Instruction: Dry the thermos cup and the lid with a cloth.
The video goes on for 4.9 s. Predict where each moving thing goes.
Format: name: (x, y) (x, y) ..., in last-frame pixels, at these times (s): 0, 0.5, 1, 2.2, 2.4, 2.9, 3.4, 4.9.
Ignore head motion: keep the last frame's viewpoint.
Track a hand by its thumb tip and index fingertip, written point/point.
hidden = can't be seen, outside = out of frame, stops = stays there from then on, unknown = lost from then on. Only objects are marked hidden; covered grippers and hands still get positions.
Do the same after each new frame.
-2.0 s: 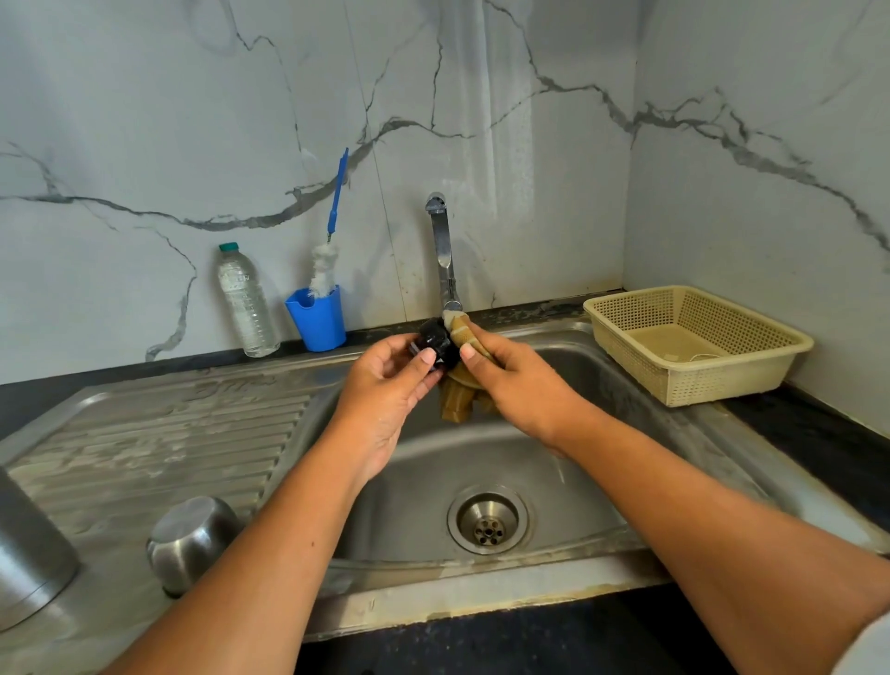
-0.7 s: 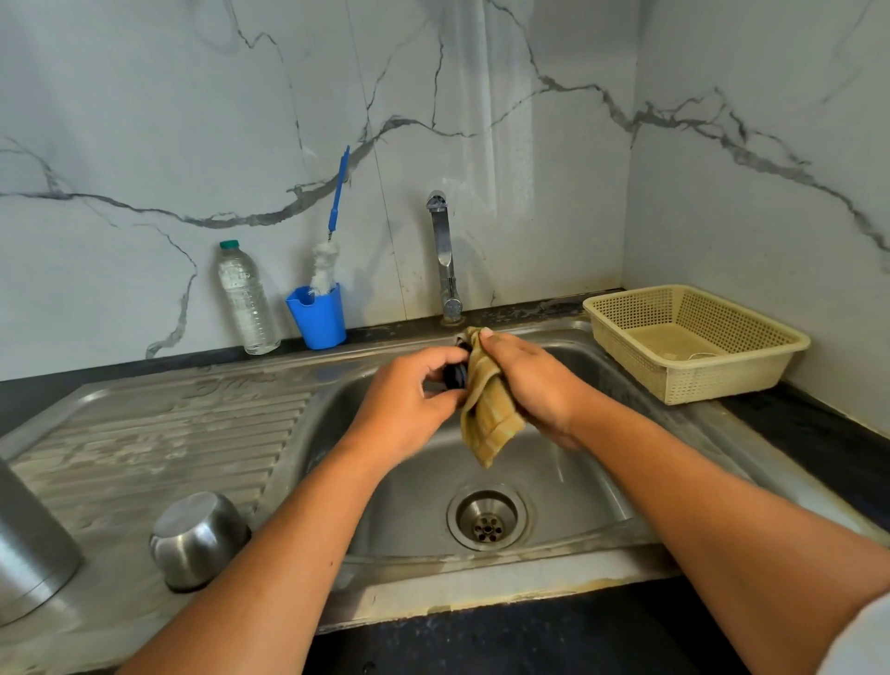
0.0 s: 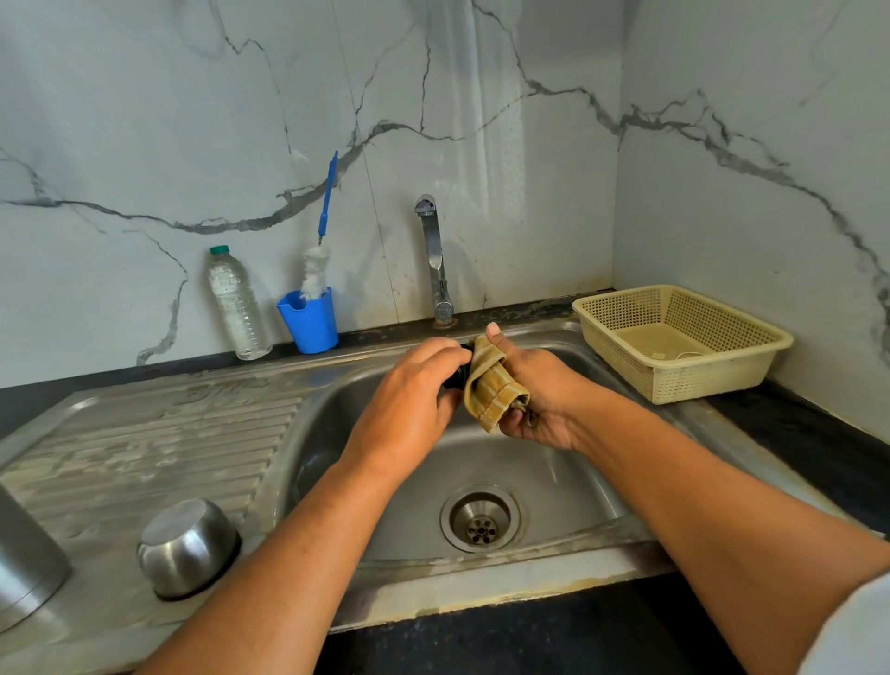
black thermos stopper lid: (460, 370) (432, 361) (430, 358) (433, 353) (434, 355) (376, 364) (58, 498) hidden
tan striped cloth: (492, 385) (462, 385) (458, 392) (463, 378) (467, 380) (463, 376) (209, 486) (346, 457)
left hand: (455, 390)/(471, 345) (437, 381)/(430, 354) (427, 382)/(435, 352) (435, 379)/(433, 355) (430, 381)/(425, 356) (375, 363)/(362, 336) (93, 490)/(96, 438) (223, 561)/(221, 483)
right hand: (486, 326)/(477, 380) (459, 350)/(444, 365) (447, 367)/(446, 375) (460, 345)/(454, 351) (461, 349)/(455, 349) (455, 353)/(446, 341) (169, 472)/(154, 444) (323, 429)/(318, 400)

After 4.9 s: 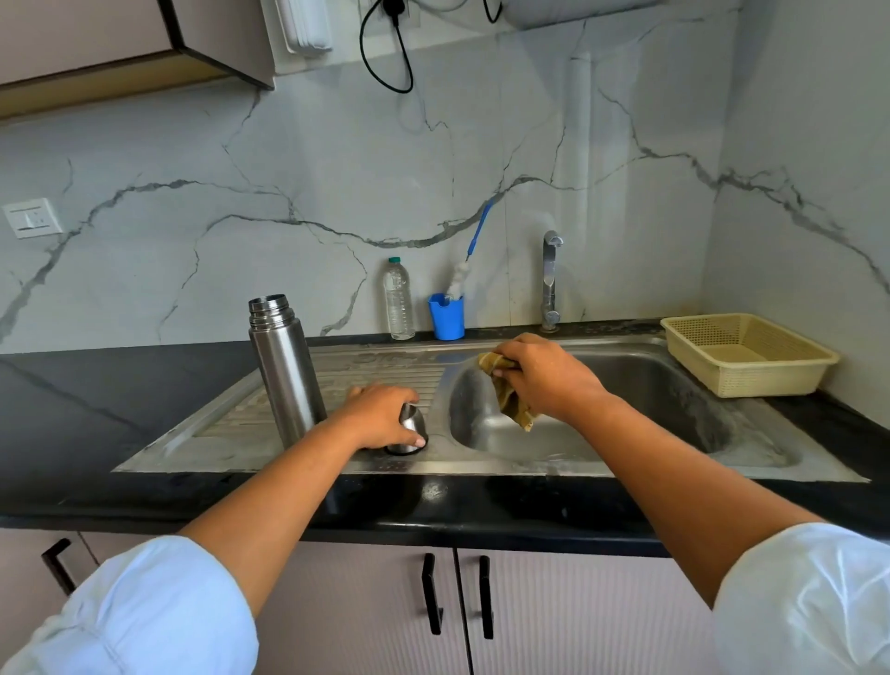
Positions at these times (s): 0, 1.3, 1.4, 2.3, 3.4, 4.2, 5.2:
small steel thermos cup: (407, 429) (549, 346) (549, 344) (554, 347) (558, 345) (590, 351) (586, 339)
tan striped cloth: (508, 387) (585, 355) (596, 359) (568, 349) (581, 362) (607, 375) (600, 364)
left hand: (426, 439)/(418, 400) (540, 330)/(549, 333) (538, 327)/(546, 337) (549, 347)/(563, 340) (570, 365)/(578, 365) (581, 370)/(584, 375) (574, 352)/(588, 341)
right hand: (499, 367)/(492, 353) (596, 327)/(587, 327) (607, 332)/(600, 330) (560, 355)/(554, 327) (579, 333)/(563, 340) (602, 338)/(581, 353) (597, 328)/(568, 341)

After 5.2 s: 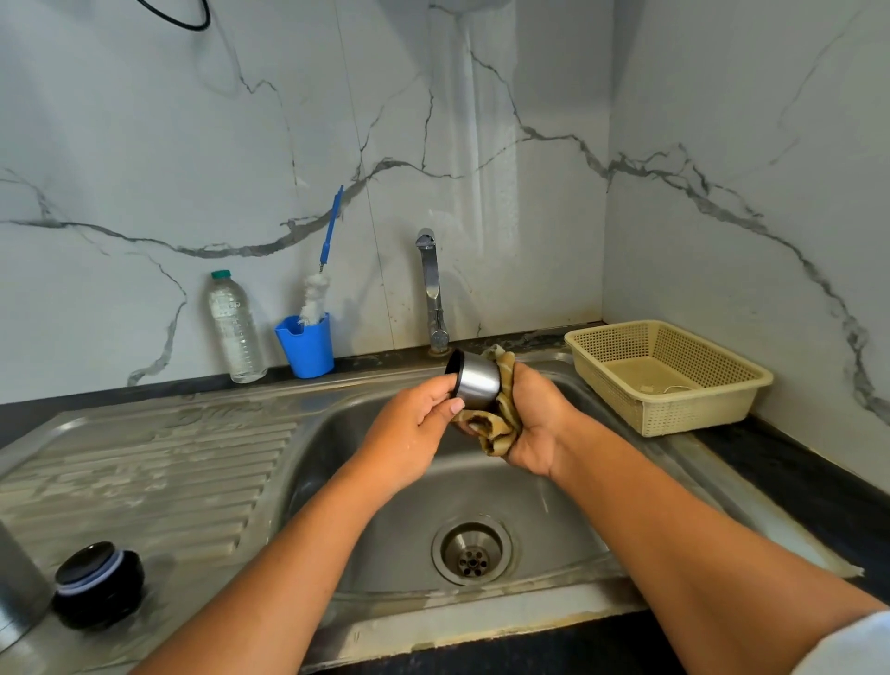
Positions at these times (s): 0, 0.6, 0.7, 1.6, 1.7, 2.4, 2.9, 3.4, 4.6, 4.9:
small steel thermos cup: (473, 379) (471, 373) (449, 376) (485, 383) (484, 385) (484, 379) (468, 386) (476, 389) (471, 381) (443, 384)
tan striped cloth: (495, 409) (493, 401) (476, 412) (516, 416) (513, 413) (511, 393) (510, 414) (511, 401) (514, 399) (486, 428)
left hand: (458, 399)/(476, 379) (460, 395)/(474, 370) (445, 397)/(458, 382) (467, 414)/(475, 424) (466, 416)/(481, 425) (482, 399)/(491, 389) (456, 415)/(474, 411) (474, 417)/(477, 426) (445, 408)/(483, 401) (442, 414)/(453, 419)
right hand: (488, 359)/(451, 380) (495, 348)/(451, 378) (487, 354)/(445, 394) (507, 371)/(472, 388) (509, 369)/(477, 392) (490, 341)/(467, 370) (487, 383)/(467, 409) (488, 355)/(472, 376) (519, 334)/(459, 393) (471, 386)/(462, 397)

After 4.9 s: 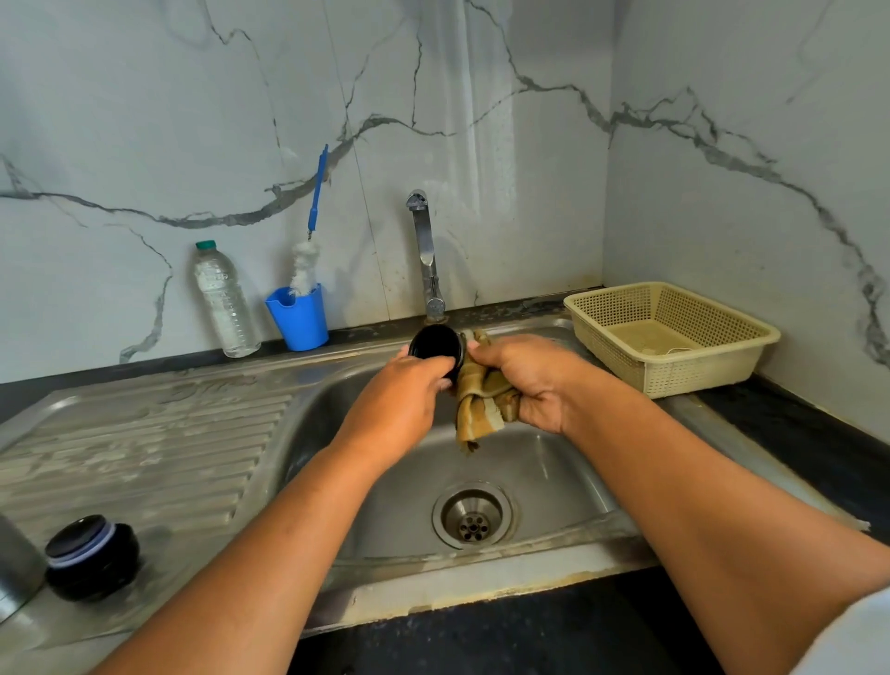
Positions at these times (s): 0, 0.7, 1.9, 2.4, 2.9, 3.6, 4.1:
small steel thermos cup: (438, 351) (463, 339) (398, 356) (415, 383) (390, 366) (413, 363) (400, 361)
tan striped cloth: (483, 394) (492, 394) (432, 394) (441, 425) (416, 415) (438, 387) (430, 402)
left hand: (437, 381)/(449, 386) (471, 369)/(417, 292) (379, 311)/(413, 332) (406, 341)/(412, 368) (375, 330)/(400, 355) (400, 322)/(418, 343) (380, 331)/(396, 347)
right hand: (467, 352)/(458, 363) (480, 333)/(457, 355) (408, 352)/(396, 370) (428, 380)/(420, 374) (403, 403)/(374, 362) (417, 358)/(414, 370) (409, 395)/(380, 382)

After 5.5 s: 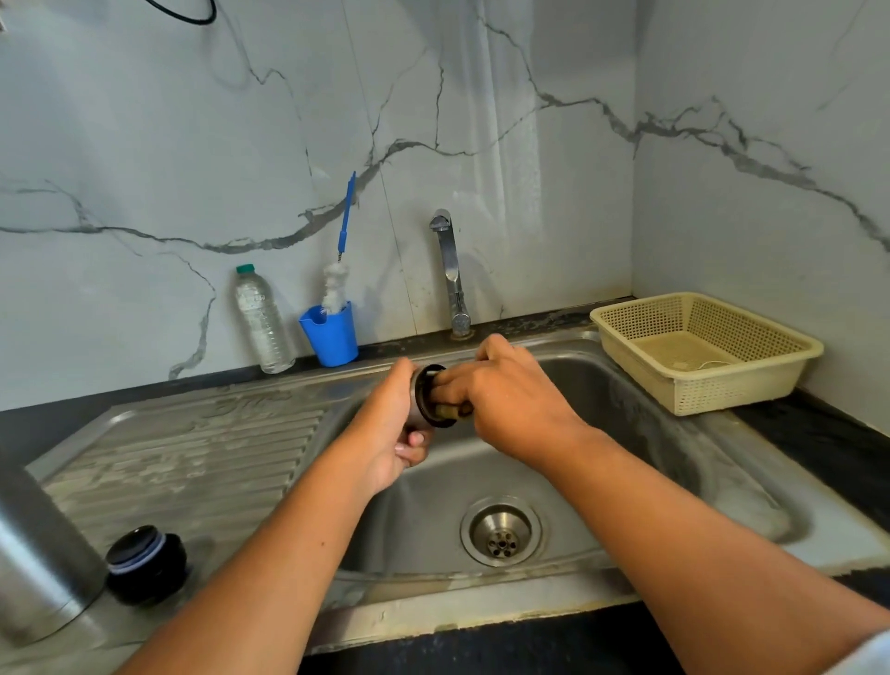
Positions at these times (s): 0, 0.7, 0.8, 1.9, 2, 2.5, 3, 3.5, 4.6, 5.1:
small steel thermos cup: (428, 397) (443, 381) (439, 380) (301, 436) (266, 463) (248, 522) (234, 529) (221, 536) stops
tan striped cloth: (448, 409) (481, 393) (477, 392) (363, 417) (330, 431) (247, 489) (337, 437) (448, 420) (473, 411) (474, 397)
left hand: (416, 364)/(428, 394) (423, 342)/(445, 355) (418, 343)/(439, 356) (320, 431)/(280, 402) (282, 467)/(244, 436) (251, 535)/(215, 497) (288, 454)/(261, 435) (428, 366)/(430, 366) (443, 377)/(424, 351) (433, 346)/(443, 364)
right hand: (462, 393)/(418, 392) (471, 388)/(456, 383) (471, 384)/(457, 380) (385, 400)/(382, 373) (359, 408)/(354, 378) (298, 445)/(297, 408) (357, 415)/(372, 382) (453, 395)/(468, 350) (490, 357)/(496, 340) (497, 332)/(499, 333)

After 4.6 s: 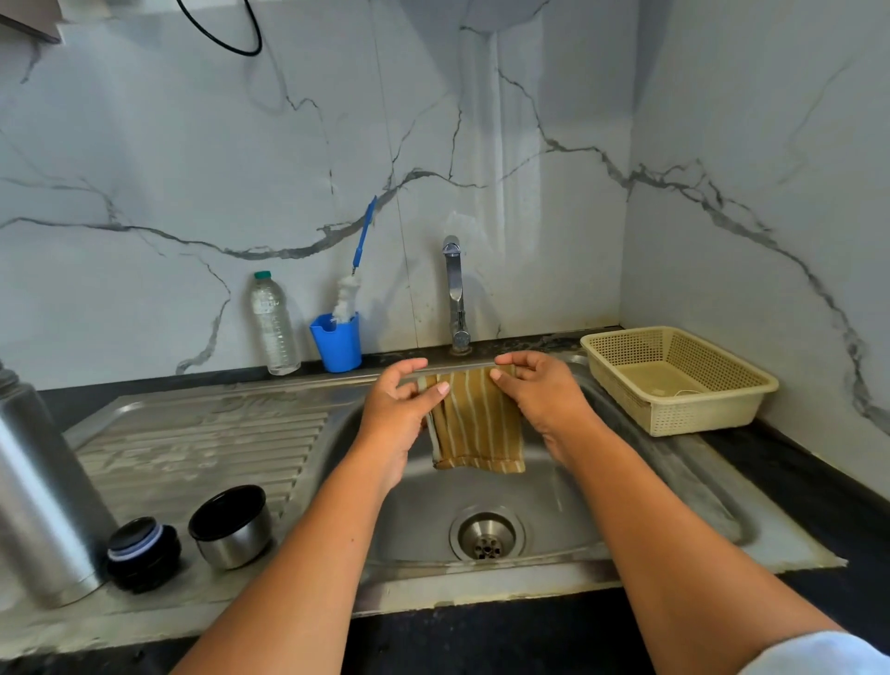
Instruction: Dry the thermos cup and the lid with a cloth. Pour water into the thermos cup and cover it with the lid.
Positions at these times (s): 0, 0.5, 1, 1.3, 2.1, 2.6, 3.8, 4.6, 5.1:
tan striped cloth: (476, 419) (479, 407) (476, 398) (464, 376) (597, 326) (659, 338) (685, 357) hidden hidden
left hand: (447, 388)/(431, 363) (441, 360)/(448, 376) (452, 386)/(456, 380) (444, 392)/(432, 351) (540, 306)/(551, 304) (636, 340)/(626, 327) (439, 335)/(423, 290) (266, 308)/(258, 278) (275, 296)/(262, 262)
right hand: (490, 373)/(496, 358) (498, 351)/(499, 353) (502, 357)/(492, 371) (494, 386)/(492, 345) (624, 307)/(617, 313) (684, 335)/(674, 334) (446, 311)/(460, 291) (287, 298)/(298, 291) (300, 286)/(298, 277)

